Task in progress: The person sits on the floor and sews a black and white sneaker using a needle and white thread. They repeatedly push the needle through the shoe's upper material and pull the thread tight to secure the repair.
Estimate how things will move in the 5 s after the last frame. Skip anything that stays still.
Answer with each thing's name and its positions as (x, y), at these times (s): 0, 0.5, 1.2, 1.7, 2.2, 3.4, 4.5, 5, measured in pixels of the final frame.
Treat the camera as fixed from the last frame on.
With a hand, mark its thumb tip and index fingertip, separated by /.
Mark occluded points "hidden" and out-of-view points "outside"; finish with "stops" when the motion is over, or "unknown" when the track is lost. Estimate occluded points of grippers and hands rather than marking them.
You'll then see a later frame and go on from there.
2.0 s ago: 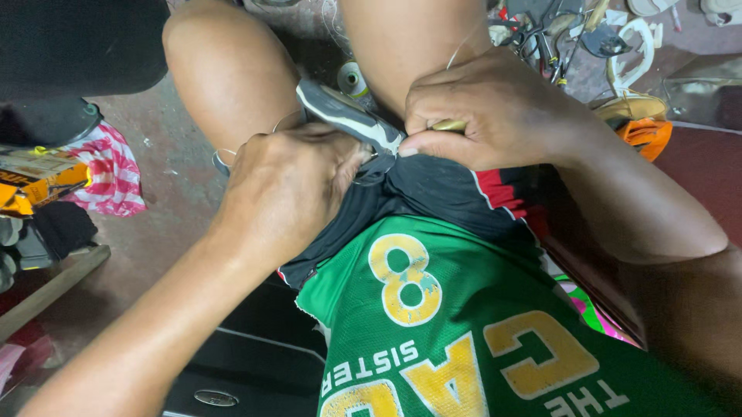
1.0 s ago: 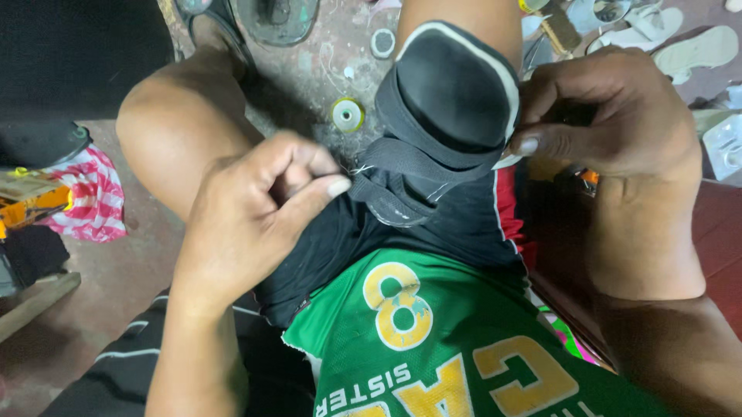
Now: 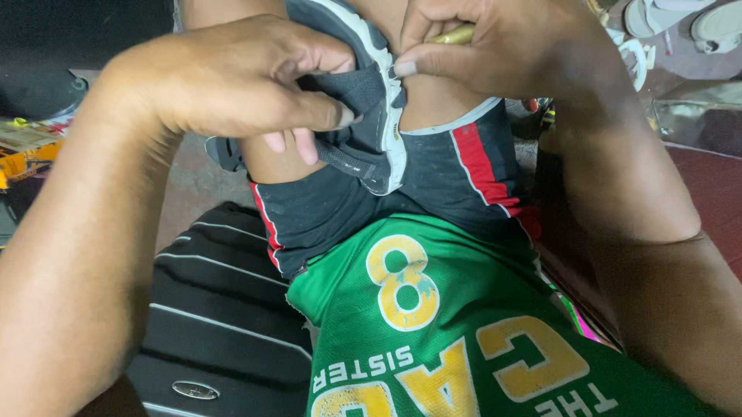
black and white sandal: (354, 98) (358, 98) (360, 110) (368, 103) (372, 105) (375, 108) (383, 89) (397, 98)
wooden-handled sewing awl: (446, 38) (451, 33) (456, 71) (459, 80) (421, 95) (416, 102) (512, 63) (512, 74)
white thread: hidden hidden (322, 106) (340, 88) (398, 98) (467, 9) (437, 82) (448, 46)
left hand: (344, 121)/(331, 117) (307, 90)/(328, 97) (319, 103)/(301, 89) (329, 61)/(336, 72) (350, 108)/(361, 99) (363, 117)/(368, 104) (372, 88)/(359, 49) (413, 77)/(410, 61)
right hand: (398, 68)/(401, 57) (407, 74)/(410, 61) (428, 92)/(419, 81) (429, 94)/(429, 85) (420, 110)/(427, 97) (413, 119)/(431, 87) (477, 75)/(536, 67) (438, 126)/(469, 90)

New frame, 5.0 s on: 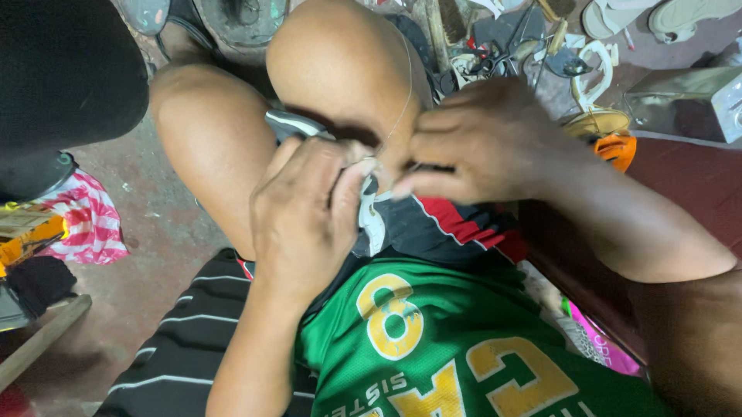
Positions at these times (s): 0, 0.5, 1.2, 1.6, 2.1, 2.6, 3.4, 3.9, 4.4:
black and white sandal: (354, 185) (335, 185) (344, 188) (347, 186) (332, 194) (332, 194) (332, 193) (329, 188) (334, 186)
wooden-handled sewing awl: (460, 138) (459, 158) hidden hidden (381, 177) (381, 173) (388, 173) stops
white thread: (394, 127) (369, 180) (398, 135) (385, 192) (341, 175) (364, 178) (298, 170) (239, 164) (295, 177)
left hand: (366, 163)/(359, 153) (359, 199)/(350, 126) (400, 220)/(329, 95) (399, 209)/(322, 93) (296, 158)/(291, 157) (309, 191)/(316, 181) (247, 159)/(253, 176) (100, 150)/(78, 173) (289, 191)/(253, 185)
right hand: (400, 192)/(423, 157) (418, 190)/(421, 179) outside (424, 176)/(401, 144) (346, 221)/(338, 137) (347, 218)/(332, 145) (352, 213)/(336, 141) (352, 203)/(329, 134) (357, 197)/(340, 130)

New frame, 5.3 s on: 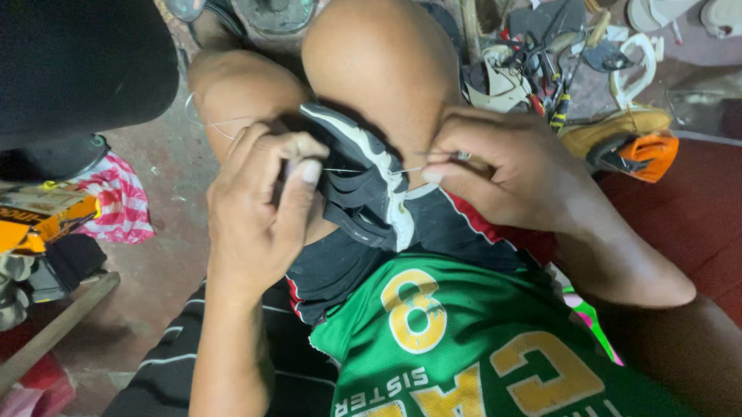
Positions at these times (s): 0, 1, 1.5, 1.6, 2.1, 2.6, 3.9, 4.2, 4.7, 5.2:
wooden-handled sewing awl: (461, 158) (402, 157) (494, 152) (473, 178) (438, 177) (407, 162) (397, 170) (395, 170) (395, 178) (409, 186)
white thread: (345, 170) (333, 179) (327, 166) (442, 101) stops
left hand: (313, 172)/(306, 166) (313, 173)/(277, 191) (284, 146)/(263, 106) (336, 161)/(330, 110) (361, 166)/(351, 112) (362, 160)/(352, 108) (361, 165)/(342, 112) (360, 160)/(341, 109) (361, 164)/(340, 117) (360, 164)/(342, 120)
right hand: (426, 171)/(436, 164) (360, 154)/(380, 165) (459, 142)/(435, 129) (438, 172)/(414, 156) (442, 171)/(405, 159) (451, 190)/(404, 155) (430, 173)/(411, 168) (421, 174)/(410, 168) (422, 181)/(413, 171) (407, 183)/(398, 170)

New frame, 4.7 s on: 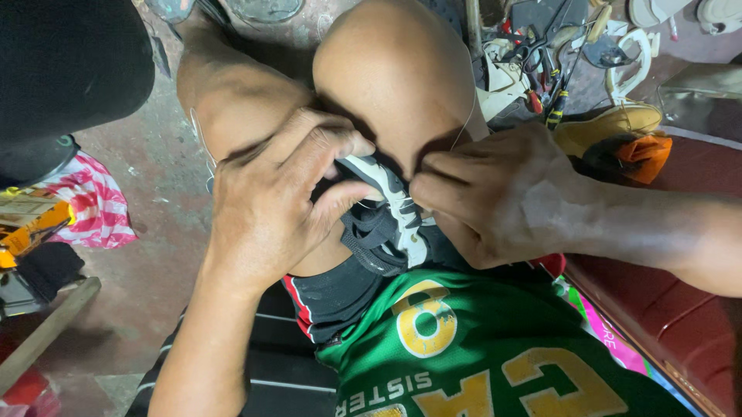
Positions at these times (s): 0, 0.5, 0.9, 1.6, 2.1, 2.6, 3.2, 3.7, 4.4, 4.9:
black and white sandal: (380, 214) (387, 216) (396, 216) (396, 210) (390, 208) (390, 211) (391, 206) (394, 202) (387, 204) (387, 202)
wooden-handled sewing awl: (415, 203) (430, 212) (443, 220) (446, 216) (437, 209) (435, 207) (432, 197) (437, 178) (439, 168) (438, 179)
white thread: (466, 122) (466, 122) (466, 122) (285, 178) (292, 175) (292, 164) (277, 146) (274, 147) (263, 145) (263, 146)
left hand: (381, 192)/(359, 145) (378, 190)/(360, 146) (381, 238)/(359, 199) (360, 233)/(367, 236) (348, 257)/(326, 243) (348, 213)/(359, 204) (384, 217)/(386, 201) (382, 209)/(383, 196) (370, 192)/(372, 186) (373, 194)/(372, 186)
right hand: (443, 206)/(434, 197) (427, 208)/(419, 196) (475, 216)/(463, 215) (466, 220)/(457, 209) (462, 216)/(456, 206) (450, 214)/(455, 203) (443, 202)/(441, 192) (434, 205)/(461, 171) (431, 196)/(464, 160) (479, 179)/(454, 172)

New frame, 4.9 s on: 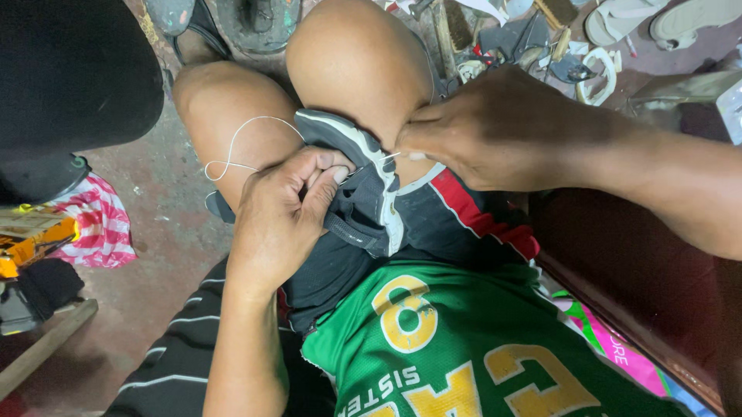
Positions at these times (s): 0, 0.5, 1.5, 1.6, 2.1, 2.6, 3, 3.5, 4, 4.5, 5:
black and white sandal: (357, 185) (355, 187) (365, 181) (364, 181) (377, 193) (366, 187) (367, 183) (375, 187) (370, 187) (359, 189) (362, 179)
wooden-handled sewing awl: (397, 154) (399, 152) (417, 163) (417, 163) (451, 165) (486, 167) (410, 194) (573, 41) (522, 97) (452, 174) (426, 162)
white thread: (243, 137) (239, 135) (265, 140) (264, 141) (271, 139) (395, 180) (269, 143) (406, 152) (387, 105) (368, 108) (316, 174)
left hand: (340, 172)/(340, 167) (340, 174)/(339, 167) (408, 180)/(404, 159) (403, 177)/(399, 160) (379, 174)/(367, 169) (359, 193)/(349, 155) (417, 206)/(368, 101) (425, 216)/(357, 107) (417, 208)/(346, 101) (320, 210)/(291, 156) (229, 174)/(210, 231)
right hand: (434, 153)/(411, 147) (408, 173)/(426, 140) (429, 177)/(443, 154) (426, 173)/(437, 153) (424, 216)/(420, 185) (432, 195)/(435, 188) (396, 195)/(396, 179) (514, 72)/(518, 67) (460, 190)/(437, 162) (404, 219)/(396, 135) (375, 197)/(379, 128)

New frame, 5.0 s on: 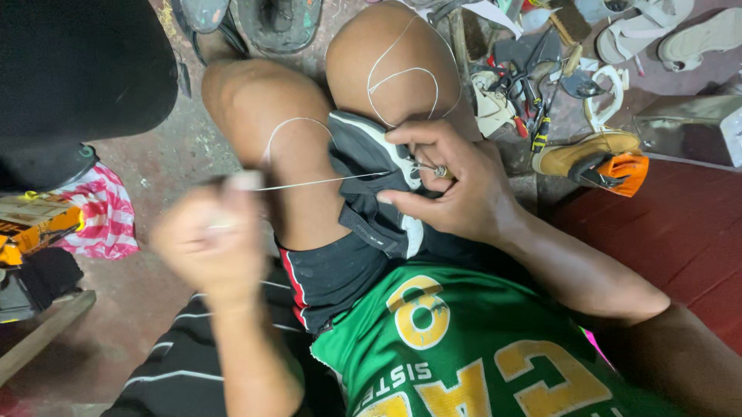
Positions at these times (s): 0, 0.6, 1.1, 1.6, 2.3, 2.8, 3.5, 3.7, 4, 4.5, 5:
black and white sandal: (378, 185) (373, 193) (376, 190) (379, 199) (383, 189) (382, 197) (387, 183) (386, 191) (384, 192) (392, 193) (390, 187)
wooden-handled sewing awl: (438, 171) (460, 172) (438, 168) (442, 183) (435, 182) (446, 182) (457, 166) (473, 127) (545, 168) (507, 184) (455, 176)
white thread: (330, 180) (351, 183) (352, 179) (392, 122) (365, 172) (365, 175) (374, 163) (382, 168) (431, 161) (416, 179) (382, 179)
left hand: (249, 176)/(228, 231) (361, 202)/(321, 170) (302, 172)/(288, 197) (376, 193)/(337, 176) (131, 301)/(84, 275) (145, 368)/(114, 356) (150, 340)/(133, 323) (142, 315)/(129, 297) (224, 249)/(227, 221) (370, 172)/(360, 162) (372, 167)/(357, 157)
right hand: (388, 203)/(396, 137) (455, 231)/(441, 128) (398, 218)/(411, 156) (414, 188)/(428, 199) (398, 176)/(425, 184) (407, 177)/(428, 178) (419, 165)/(440, 170) (465, 149)/(463, 157) (582, 84)/(578, 104) (475, 179)/(459, 161) (460, 172)/(421, 157)

